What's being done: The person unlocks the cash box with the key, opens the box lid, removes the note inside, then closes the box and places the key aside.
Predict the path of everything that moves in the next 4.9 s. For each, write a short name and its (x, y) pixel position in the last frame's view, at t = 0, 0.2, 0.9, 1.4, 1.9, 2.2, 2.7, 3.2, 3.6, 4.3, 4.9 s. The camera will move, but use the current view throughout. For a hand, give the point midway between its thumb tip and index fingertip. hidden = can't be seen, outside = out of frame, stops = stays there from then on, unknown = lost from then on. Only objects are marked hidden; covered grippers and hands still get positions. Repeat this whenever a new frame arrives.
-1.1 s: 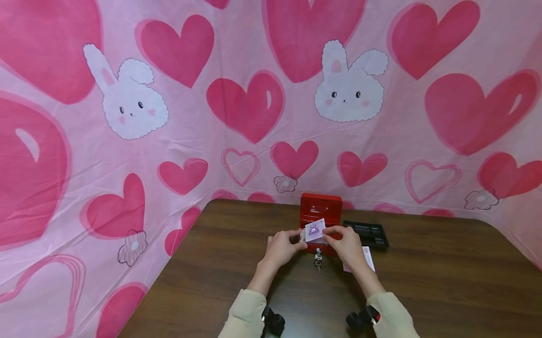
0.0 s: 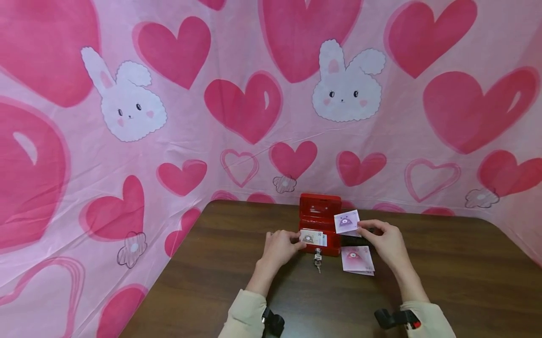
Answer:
purple folded banknote: (347, 223) (354, 224) (368, 236) (378, 245) (383, 254) (385, 259) (389, 263) stops
right hand: (360, 229) (368, 230) (385, 241) (396, 250) (401, 260) (403, 266) (408, 269) (395, 253) (377, 248) (341, 242) (328, 235)

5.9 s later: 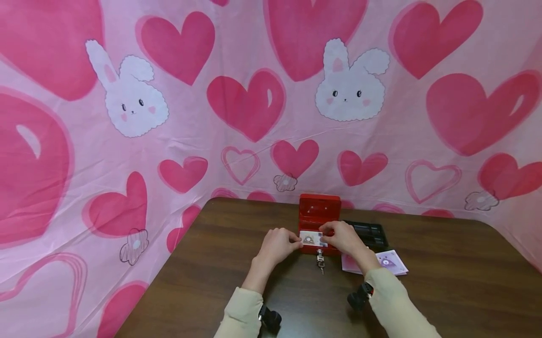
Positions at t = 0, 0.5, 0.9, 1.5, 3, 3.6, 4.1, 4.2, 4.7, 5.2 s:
beige folded banknote: (311, 238) (311, 239) (312, 238) (312, 236) (339, 237) (352, 261) (358, 277) (360, 280) (365, 287) (362, 285)
right hand: (320, 237) (317, 240) (318, 239) (320, 233) (349, 234) (362, 254) (368, 269) (369, 271) (371, 278) (364, 263)

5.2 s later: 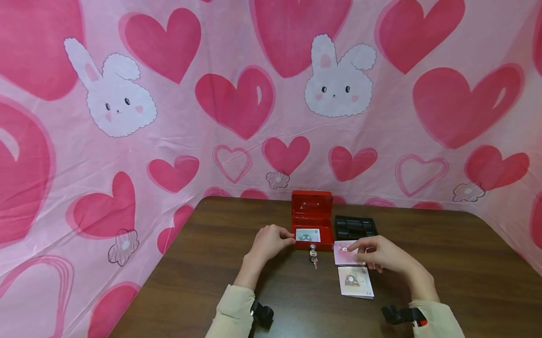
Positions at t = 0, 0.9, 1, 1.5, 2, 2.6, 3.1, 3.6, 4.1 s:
right hand: (355, 257) (333, 236) (331, 235) (323, 232) (319, 232) (317, 234) (318, 232) (318, 227) (323, 223)

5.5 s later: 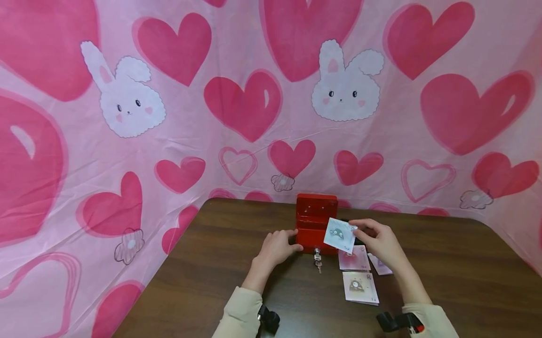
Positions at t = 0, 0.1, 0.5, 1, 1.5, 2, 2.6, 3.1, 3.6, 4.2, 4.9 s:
teal folded banknote: (340, 236) (342, 237) (350, 240) (363, 248) (382, 265) (398, 282) (398, 291) (400, 286) stops
right hand: (353, 229) (354, 229) (363, 232) (376, 240) (393, 254) (406, 271) (406, 280) (403, 268) (394, 245) (385, 236) (380, 241)

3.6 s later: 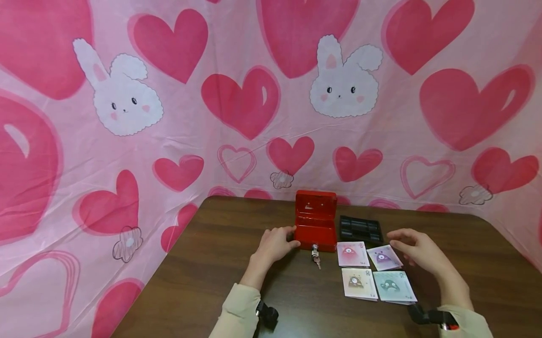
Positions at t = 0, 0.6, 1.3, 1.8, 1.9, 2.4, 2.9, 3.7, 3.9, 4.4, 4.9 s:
black coin tray: (361, 229) (361, 229) (362, 227) (361, 226) (361, 226) (362, 222) (357, 224) (337, 224) (330, 225) (320, 226) (316, 228)
right hand: (392, 242) (384, 233) (379, 238) (379, 244) (380, 243) (384, 235) (380, 235) (358, 233) (352, 233) (339, 235) (334, 242)

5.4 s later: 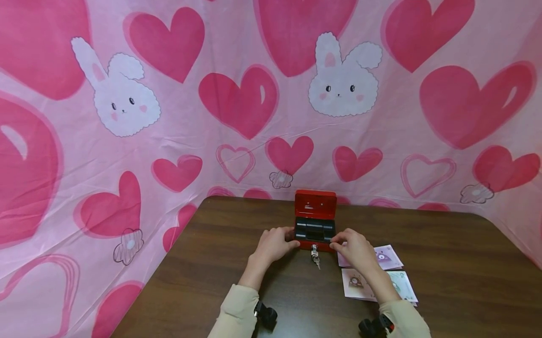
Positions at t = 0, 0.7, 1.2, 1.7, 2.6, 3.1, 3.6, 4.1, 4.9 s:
left hand: (298, 239) (298, 235) (296, 234) (295, 217) (301, 200) (298, 205) (296, 213) (296, 220) (296, 223)
right hand: (332, 247) (336, 244) (343, 236) (342, 221) (336, 205) (338, 212) (340, 219) (340, 225) (340, 228)

